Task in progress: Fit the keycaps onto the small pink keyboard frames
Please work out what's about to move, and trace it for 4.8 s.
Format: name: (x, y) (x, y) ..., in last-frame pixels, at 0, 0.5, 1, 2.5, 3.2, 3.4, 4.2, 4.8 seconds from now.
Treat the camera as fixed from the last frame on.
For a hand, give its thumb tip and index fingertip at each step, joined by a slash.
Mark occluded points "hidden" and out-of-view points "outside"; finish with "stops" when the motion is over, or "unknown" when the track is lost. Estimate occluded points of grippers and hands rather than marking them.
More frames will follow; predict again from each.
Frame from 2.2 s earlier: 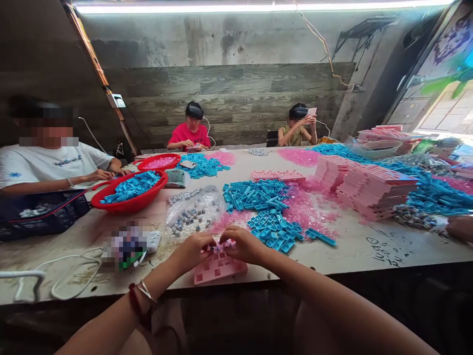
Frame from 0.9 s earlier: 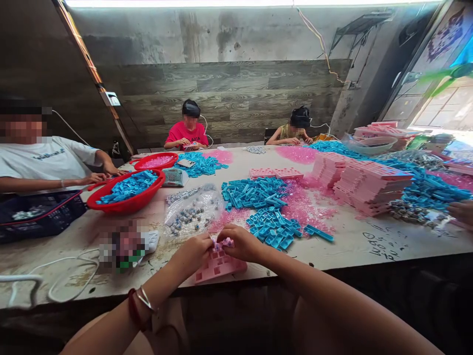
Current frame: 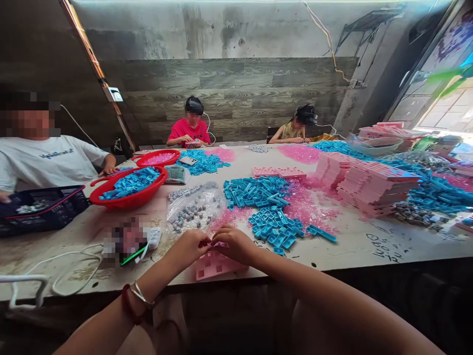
left hand: (210, 246)/(210, 250) (210, 245)/(212, 245) (210, 245)/(214, 251) (213, 245)/(214, 248) (212, 247)/(213, 252) (210, 247)/(212, 252) (135, 219)/(132, 225) (135, 226)/(130, 226)
right hand: (214, 248)/(211, 248) (219, 244)/(215, 240) (224, 236)/(219, 234) (213, 247)/(215, 250) (216, 246)/(217, 252) (216, 246)/(217, 252) (214, 249)/(210, 250) (215, 248)/(212, 249)

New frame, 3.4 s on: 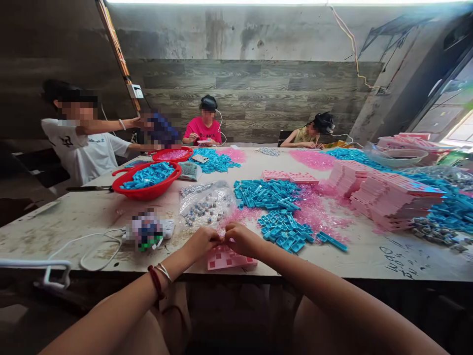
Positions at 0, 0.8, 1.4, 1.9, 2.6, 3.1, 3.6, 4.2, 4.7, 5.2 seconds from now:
left hand: (221, 242)/(222, 247) (152, 209)/(149, 214) (153, 215)/(148, 215) (147, 227)/(144, 216) (201, 224)/(201, 215) (224, 240)/(223, 244) (224, 237)/(224, 240) unknown
right hand: (227, 242)/(227, 247) (225, 244)/(222, 245) (225, 244)/(222, 244) (226, 244)/(222, 245) (227, 245)/(223, 244) (224, 243)/(222, 242) (225, 241)/(225, 241) (226, 239)/(223, 236) (227, 245)/(225, 243) (225, 242)/(222, 241)

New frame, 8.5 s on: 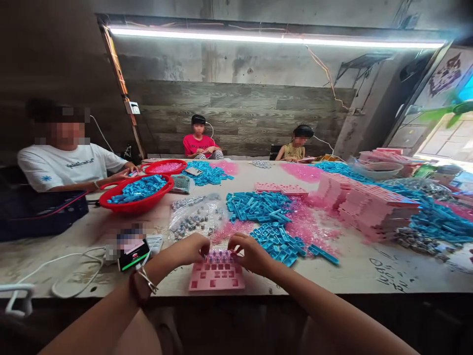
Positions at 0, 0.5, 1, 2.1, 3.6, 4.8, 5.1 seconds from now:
pink keyboard frame with purple switches: (217, 272) (219, 270) (228, 265) (231, 269) stops
left hand: (201, 259)/(206, 259) (204, 258)/(207, 257) (213, 255)/(220, 250) (213, 258)/(223, 246) (219, 252)/(218, 256) (214, 255)/(217, 252) (215, 255)/(218, 251)
right hand: (235, 254)/(229, 253) (234, 258)/(227, 258) (242, 255)/(236, 253) (247, 252)/(240, 249) (229, 249)/(228, 245) (242, 228)/(225, 220) (241, 266)/(205, 305)

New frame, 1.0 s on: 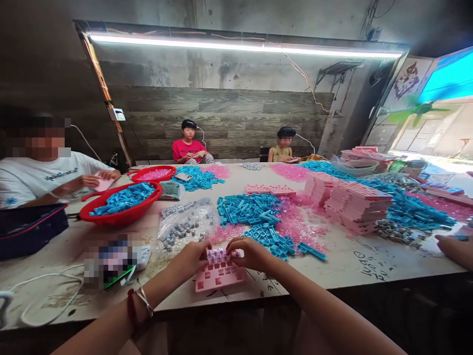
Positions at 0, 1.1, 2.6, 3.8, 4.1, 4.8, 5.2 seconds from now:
right hand: (233, 259)/(227, 258) (238, 255)/(232, 253) (220, 255)/(219, 250) (229, 232)/(213, 226) (226, 271)/(192, 317) (220, 246)/(216, 247) (208, 259)/(212, 255)

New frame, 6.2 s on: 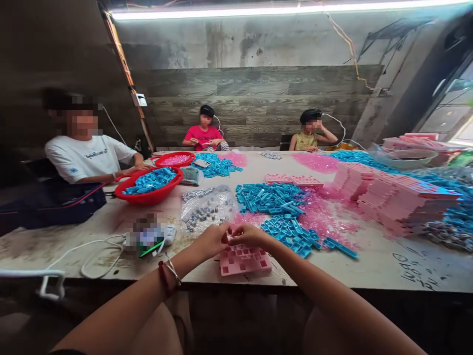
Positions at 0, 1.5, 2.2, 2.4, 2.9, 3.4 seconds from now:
left hand: (227, 247)/(232, 238) (229, 245)/(237, 239) (205, 221)/(211, 215) (210, 221)/(212, 216) (213, 221)/(217, 222) (214, 221)/(220, 219)
right hand: (229, 244)/(234, 245) (232, 247)/(229, 245) (259, 228)/(249, 224) (255, 227)/(250, 227) (258, 227)/(249, 224) (242, 239)/(235, 235)

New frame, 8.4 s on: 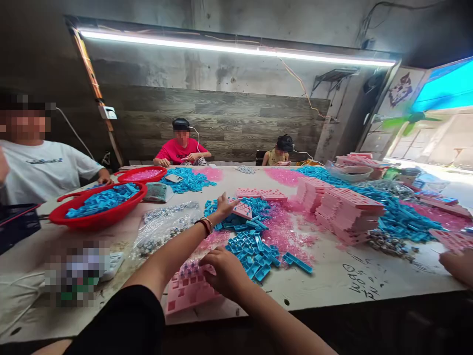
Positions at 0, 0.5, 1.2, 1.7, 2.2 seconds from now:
left hand: (239, 204)/(232, 194) (166, 250)/(173, 250) (168, 254)/(174, 254) (173, 278)/(177, 276) (171, 280)/(173, 286)
right hand: (206, 272)/(198, 270) (211, 268)/(202, 263) (213, 267)/(204, 264) (205, 268)/(197, 260) (195, 274)/(186, 267)

